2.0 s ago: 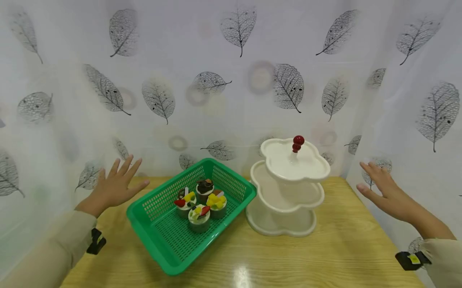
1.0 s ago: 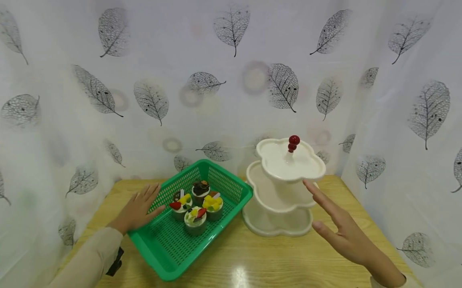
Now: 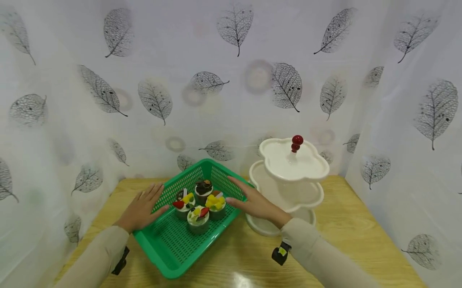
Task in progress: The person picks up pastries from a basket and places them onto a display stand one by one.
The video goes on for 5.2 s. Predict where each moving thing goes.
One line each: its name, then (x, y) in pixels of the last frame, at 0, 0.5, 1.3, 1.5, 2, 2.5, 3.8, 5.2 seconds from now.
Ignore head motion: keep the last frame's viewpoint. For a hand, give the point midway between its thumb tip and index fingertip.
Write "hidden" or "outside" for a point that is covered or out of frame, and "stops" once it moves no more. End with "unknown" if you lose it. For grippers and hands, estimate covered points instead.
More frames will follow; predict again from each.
dessert cup topped with yellow mango cubes: (216, 206) (216, 206) (215, 205) (215, 206) (214, 206) (214, 204) (217, 169) (319, 150)
right hand: (227, 187) (220, 191) (217, 201) (217, 203) (215, 205) (215, 204) (215, 167) (322, 146)

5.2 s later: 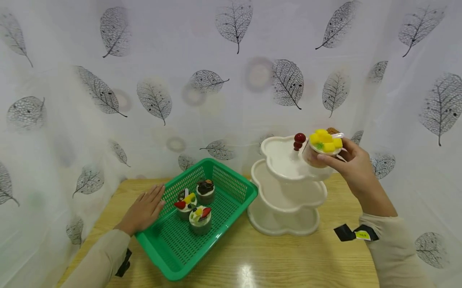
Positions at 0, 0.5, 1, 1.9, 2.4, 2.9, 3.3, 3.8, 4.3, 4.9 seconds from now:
dessert cup topped with yellow mango cubes: (322, 149) (320, 154) (317, 157) stops
right hand: (325, 145) (324, 151) (323, 153) (321, 153) (322, 151) (328, 137) (265, 149) (212, 190) (206, 209) (202, 216)

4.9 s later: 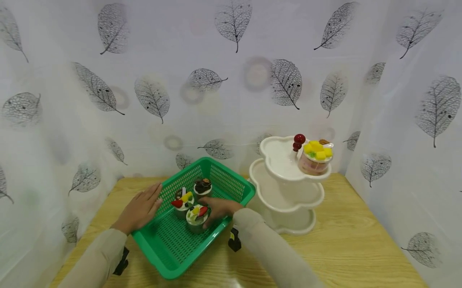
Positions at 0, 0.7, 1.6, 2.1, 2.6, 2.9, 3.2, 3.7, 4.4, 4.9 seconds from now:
cream dessert cup with strawberry slice: (197, 218) (198, 217) (197, 213) (204, 200) (217, 195) (233, 193) (246, 191) (259, 190) (275, 188) (289, 190)
right hand: (199, 215) (198, 217) (198, 210) (204, 199) (219, 194) (235, 191) (248, 191) (262, 189) (278, 187) (290, 186)

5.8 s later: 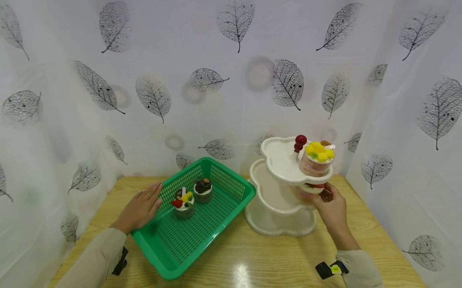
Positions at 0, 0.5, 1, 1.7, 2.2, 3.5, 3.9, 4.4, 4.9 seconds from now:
right hand: (314, 185) (317, 186) (317, 186) (317, 187) (322, 189) (202, 185) (190, 190) (186, 200) (186, 202)

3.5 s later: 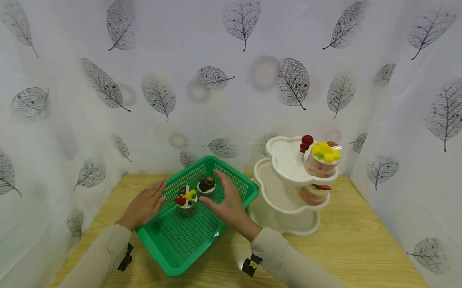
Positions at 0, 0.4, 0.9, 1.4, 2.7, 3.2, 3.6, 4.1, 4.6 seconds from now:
mixed fruit dessert cup with chocolate decoration: (187, 202) (187, 202) (188, 200) (187, 201) (187, 207) (186, 208) (185, 206) (197, 194) (213, 188)
right hand: (206, 183) (194, 188) (190, 198) (189, 200) (188, 209) (187, 210) (186, 208) (198, 194) (216, 187)

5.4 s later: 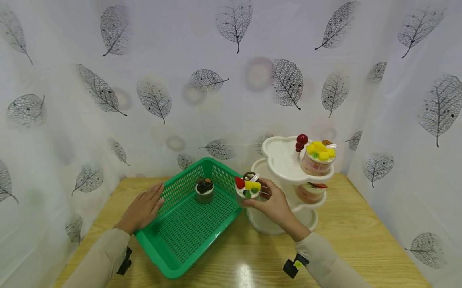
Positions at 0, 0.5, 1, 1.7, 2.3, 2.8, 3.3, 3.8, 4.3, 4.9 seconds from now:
mixed fruit dessert cup with chocolate decoration: (248, 190) (262, 191) (273, 189) (283, 191) stops
right hand: (249, 191) (262, 191) (275, 188) (285, 190) (286, 192) (287, 192) (287, 192) (291, 196) (270, 207) (225, 187)

